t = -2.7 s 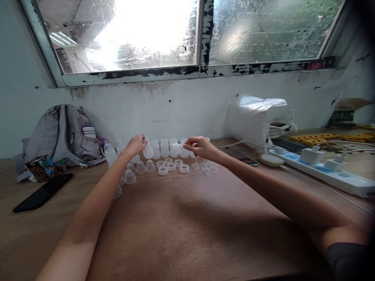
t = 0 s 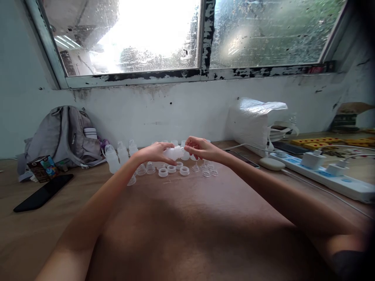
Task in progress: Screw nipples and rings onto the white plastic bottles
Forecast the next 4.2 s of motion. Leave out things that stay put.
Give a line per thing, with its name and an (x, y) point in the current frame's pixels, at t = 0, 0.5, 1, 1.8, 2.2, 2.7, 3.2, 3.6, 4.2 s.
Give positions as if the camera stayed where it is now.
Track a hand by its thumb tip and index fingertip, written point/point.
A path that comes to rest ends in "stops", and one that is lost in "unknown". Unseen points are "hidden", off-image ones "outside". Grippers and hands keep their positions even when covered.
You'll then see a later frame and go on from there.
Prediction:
white plastic baby bottle: (172, 154) (173, 147) (176, 164) (169, 172) (164, 174) (161, 183) (168, 185) (173, 181) (176, 184)
nipple and ring assembly: (182, 151) (184, 144) (187, 133) (173, 149) (164, 149) (166, 158) (169, 170) (158, 178) (159, 186)
clear dome bottle cap: (113, 190) (113, 190) (113, 190) (113, 190) (113, 190) (113, 190) (109, 191) (141, 178) (152, 187)
left hand: (177, 165)/(176, 154) (178, 157)/(173, 149) (184, 150)/(189, 162) (170, 168)/(182, 170) (168, 169)/(174, 174) (153, 184)/(155, 193) (111, 196)/(109, 185) (137, 176)/(140, 173) (154, 188)/(156, 181)
right hand: (185, 148)/(187, 150) (186, 139)/(186, 145) (171, 140)/(165, 143) (168, 146)/(160, 153) (159, 154)/(154, 161) (164, 161)/(159, 169) (167, 193)/(164, 177) (171, 187)/(169, 177) (174, 191)/(172, 181)

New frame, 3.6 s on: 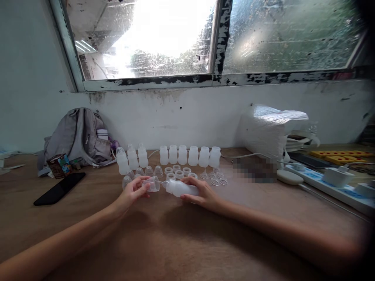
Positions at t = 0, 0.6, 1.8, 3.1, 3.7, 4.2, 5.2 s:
white plastic baby bottle: (185, 190) (188, 193) (181, 202) (157, 195) (157, 202) (158, 201) (151, 157)
nipple and ring assembly: (169, 186) (170, 194) (162, 198) (156, 177) (155, 185) (156, 184) (150, 149)
clear dome bottle cap: (152, 184) (163, 194) (155, 196) (155, 174) (154, 181) (155, 179) (150, 145)
left hand: (150, 182)/(152, 179) (166, 196)/(166, 188) (161, 194)/(162, 189) (162, 215)/(164, 184) (160, 206)/(163, 184) (163, 205)/(160, 188) (153, 200)/(157, 194)
right hand: (183, 197)/(180, 185) (185, 200)/(183, 189) (177, 210)/(175, 195) (162, 188)/(158, 168) (158, 182)/(151, 174) (157, 183)/(153, 173) (149, 143)/(149, 139)

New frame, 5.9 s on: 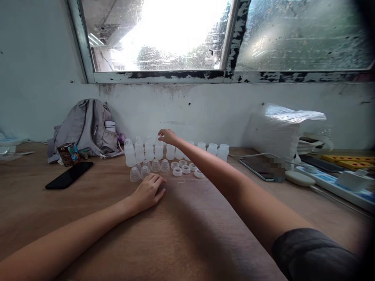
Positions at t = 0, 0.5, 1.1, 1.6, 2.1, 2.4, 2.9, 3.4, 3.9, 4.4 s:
white screw ring: (178, 172) (178, 172) (178, 172) (178, 172) (175, 176) (166, 169) (163, 168) (165, 169) (170, 184) (169, 178)
clear silicone nipple: (224, 177) (224, 177) (224, 177) (224, 177) (214, 171) (172, 190) (162, 201) (172, 181) (178, 175) (171, 179)
left hand: (164, 190)/(167, 184) (164, 190)/(167, 184) (162, 188)/(165, 180) (173, 183)/(177, 174) (176, 179)/(175, 178) (166, 169)/(164, 168) (163, 168)/(163, 167) (165, 168)/(164, 168) (174, 189)/(170, 177) (168, 171)/(167, 175)
right hand: (159, 139)/(158, 135) (159, 139)/(157, 134) (181, 172)/(177, 167) (222, 172)/(221, 172) (206, 172)/(207, 173) (175, 184)/(174, 182) (163, 210)/(159, 192) (169, 183)/(168, 171) (177, 168)/(176, 169) (172, 179)/(171, 174)

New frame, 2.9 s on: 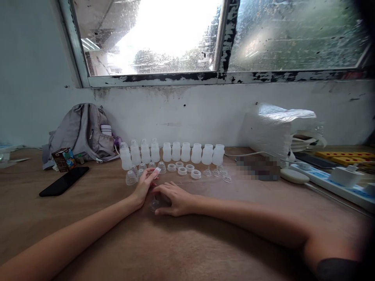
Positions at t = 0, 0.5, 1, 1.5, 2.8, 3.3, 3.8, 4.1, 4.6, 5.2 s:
white screw ring: (157, 171) (159, 172) (165, 187) (162, 181) (169, 182) (169, 183) (168, 178) stops
clear silicone nipple: (155, 205) (166, 184) (172, 178) (164, 182) (169, 182) (169, 183) (167, 178) stops
left hand: (157, 171)/(157, 169) (159, 172)/(158, 170) (169, 191)/(165, 180) (162, 174)/(161, 177) (168, 186)/(168, 180) (168, 186)/(169, 181) (168, 180)/(166, 172) stops
right hand: (157, 214)/(153, 195) (163, 186)/(162, 174) (172, 171)/(171, 171) (166, 182)/(165, 177) (168, 181)/(168, 176) (167, 181)/(168, 176) (166, 178)/(167, 175) (167, 175)/(167, 174) (167, 177)/(169, 175) (167, 174)/(169, 175)

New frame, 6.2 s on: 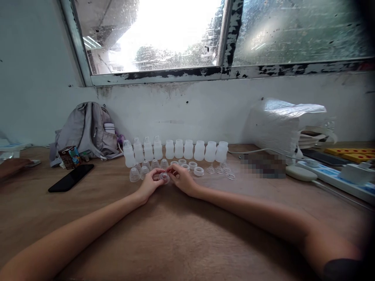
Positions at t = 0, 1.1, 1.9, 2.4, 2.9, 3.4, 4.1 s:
clear silicone nipple: (165, 178) (163, 173) (157, 172) stops
white plastic baby bottle: (170, 150) (179, 176) (174, 177) stops
left hand: (168, 179)/(166, 172) (161, 168)/(162, 173) (159, 167)/(158, 170) (159, 168)/(160, 168) (160, 168)/(160, 171) (159, 168)/(160, 166) (160, 170)/(157, 166)
right hand: (168, 173)/(166, 172) (175, 170)/(172, 158) (173, 185)/(173, 172) stops

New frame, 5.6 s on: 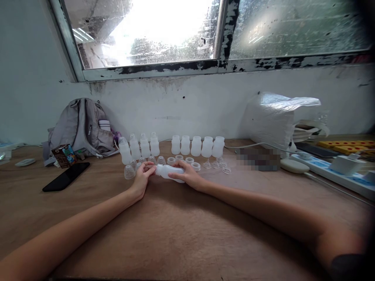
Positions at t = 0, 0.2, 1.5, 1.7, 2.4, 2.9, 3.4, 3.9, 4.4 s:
white screw ring: (159, 169) (158, 169) (159, 172) (160, 173) (169, 156) (167, 159) (167, 164) (165, 169) (163, 177)
clear silicone nipple: (155, 169) (155, 168) (154, 171) (155, 172) (165, 153) (163, 157) (163, 163) (159, 168) (157, 176)
white plastic baby bottle: (173, 174) (172, 172) (173, 174) (174, 175) (181, 164) (180, 166) (181, 169) (179, 170) (178, 178)
clear dome bottle cap: hidden hidden (140, 168) (140, 168) (140, 168) (147, 165) (153, 162) (156, 168) (156, 176)
left hand: (156, 166)/(153, 164) (155, 165)/(153, 164) (162, 171)/(161, 169) (164, 172)/(162, 170) (169, 183)/(166, 165) (150, 168)/(150, 161) (149, 161)/(149, 162) (159, 166)/(159, 164) (159, 178)/(157, 171)
right hand: (170, 175)/(172, 169) (170, 176)/(172, 168) (170, 180)/(169, 169) (171, 178)/(170, 171) (184, 156)/(182, 160) (184, 156)/(182, 160) (183, 161)/(183, 164) (181, 163)/(183, 166) (182, 168)/(185, 174)

